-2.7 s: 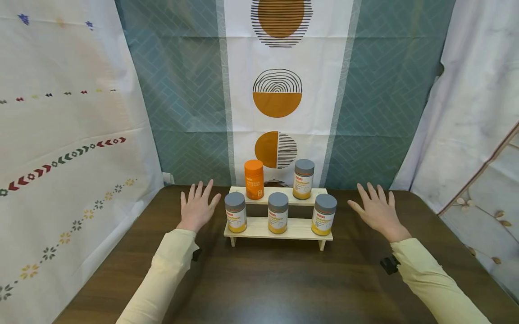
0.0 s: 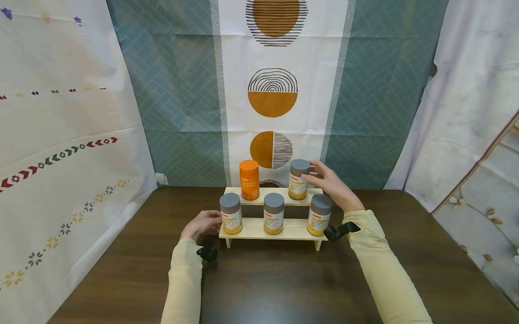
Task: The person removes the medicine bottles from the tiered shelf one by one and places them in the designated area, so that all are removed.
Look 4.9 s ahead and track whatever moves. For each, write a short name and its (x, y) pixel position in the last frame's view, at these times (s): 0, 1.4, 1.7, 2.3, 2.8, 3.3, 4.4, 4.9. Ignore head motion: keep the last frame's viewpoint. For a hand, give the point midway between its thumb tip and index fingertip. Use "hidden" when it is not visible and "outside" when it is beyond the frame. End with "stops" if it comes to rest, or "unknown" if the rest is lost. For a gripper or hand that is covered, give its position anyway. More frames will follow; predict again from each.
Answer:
gray-capped bottle with white and yellow label: (298, 179) (320, 173) (335, 174) (347, 180) (352, 182) (352, 183) (346, 192) (346, 195)
right hand: (303, 168) (322, 163) (339, 166) (353, 173) (357, 175) (358, 176) (350, 184) (351, 186)

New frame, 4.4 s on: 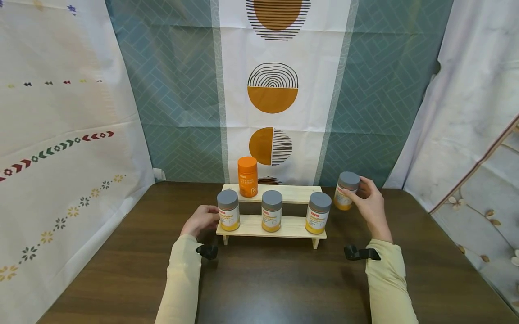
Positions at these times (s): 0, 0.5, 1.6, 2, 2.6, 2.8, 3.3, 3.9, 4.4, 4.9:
gray-capped bottle with white and yellow label: (345, 191) (345, 194) (344, 207) stops
right hand: (350, 183) (351, 185) (346, 198) (347, 198) (347, 197) (349, 195) (352, 187) (344, 178) (330, 176) (313, 168)

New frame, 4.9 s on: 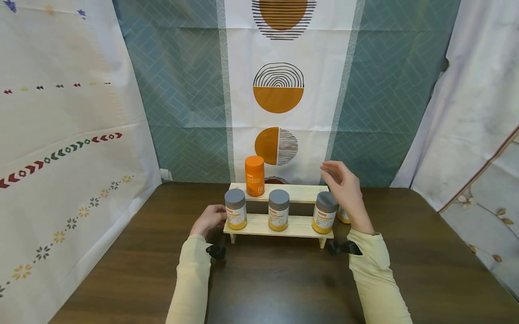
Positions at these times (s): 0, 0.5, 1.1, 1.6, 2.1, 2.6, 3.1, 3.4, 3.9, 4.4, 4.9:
orange bottle: (255, 176) (255, 176) (255, 176) (255, 176) (256, 177) (263, 169) (284, 160) (295, 158) (318, 159) (334, 163) (346, 166)
right hand: (320, 167) (291, 164) (263, 163) (253, 163) (252, 166) (260, 158) (282, 148) (294, 146) (318, 147) (335, 153) (348, 156)

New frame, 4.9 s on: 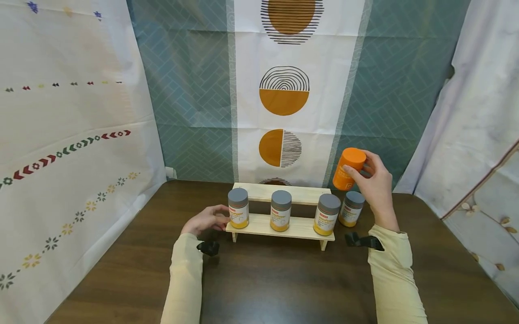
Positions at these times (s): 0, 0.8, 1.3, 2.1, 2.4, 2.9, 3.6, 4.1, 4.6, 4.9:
orange bottle: (349, 169) (363, 179) (379, 181) (395, 190) (395, 194) (388, 204) (384, 210) stops
right hand: (351, 159) (367, 168) (382, 171) (399, 179) (400, 184) (393, 194) (387, 202) stops

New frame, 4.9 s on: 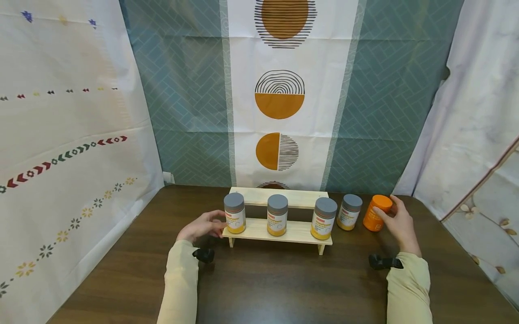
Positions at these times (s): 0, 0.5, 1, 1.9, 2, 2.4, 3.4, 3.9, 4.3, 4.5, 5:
gray-capped bottle with white and yellow label: (324, 219) (324, 219) (324, 219) (324, 219) (324, 219) (324, 219) (324, 218) (330, 211) (338, 209) (346, 209) (354, 211)
right hand: (383, 202) (378, 190) (361, 183) (334, 193) (332, 196) (322, 203) (320, 209) (328, 201) (337, 200) (344, 199) (353, 202)

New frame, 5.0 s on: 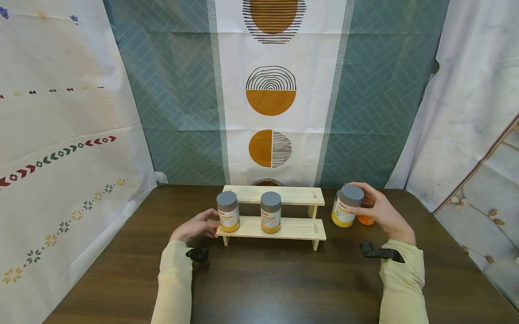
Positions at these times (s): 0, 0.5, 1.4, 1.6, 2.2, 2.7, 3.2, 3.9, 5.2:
gray-capped bottle with white and yellow label: (347, 206) (347, 211) (347, 219) (346, 220) (345, 223) stops
right hand: (346, 197) (345, 204) (345, 213) (345, 213) (343, 217) (343, 213) (348, 202) (336, 192) (302, 198)

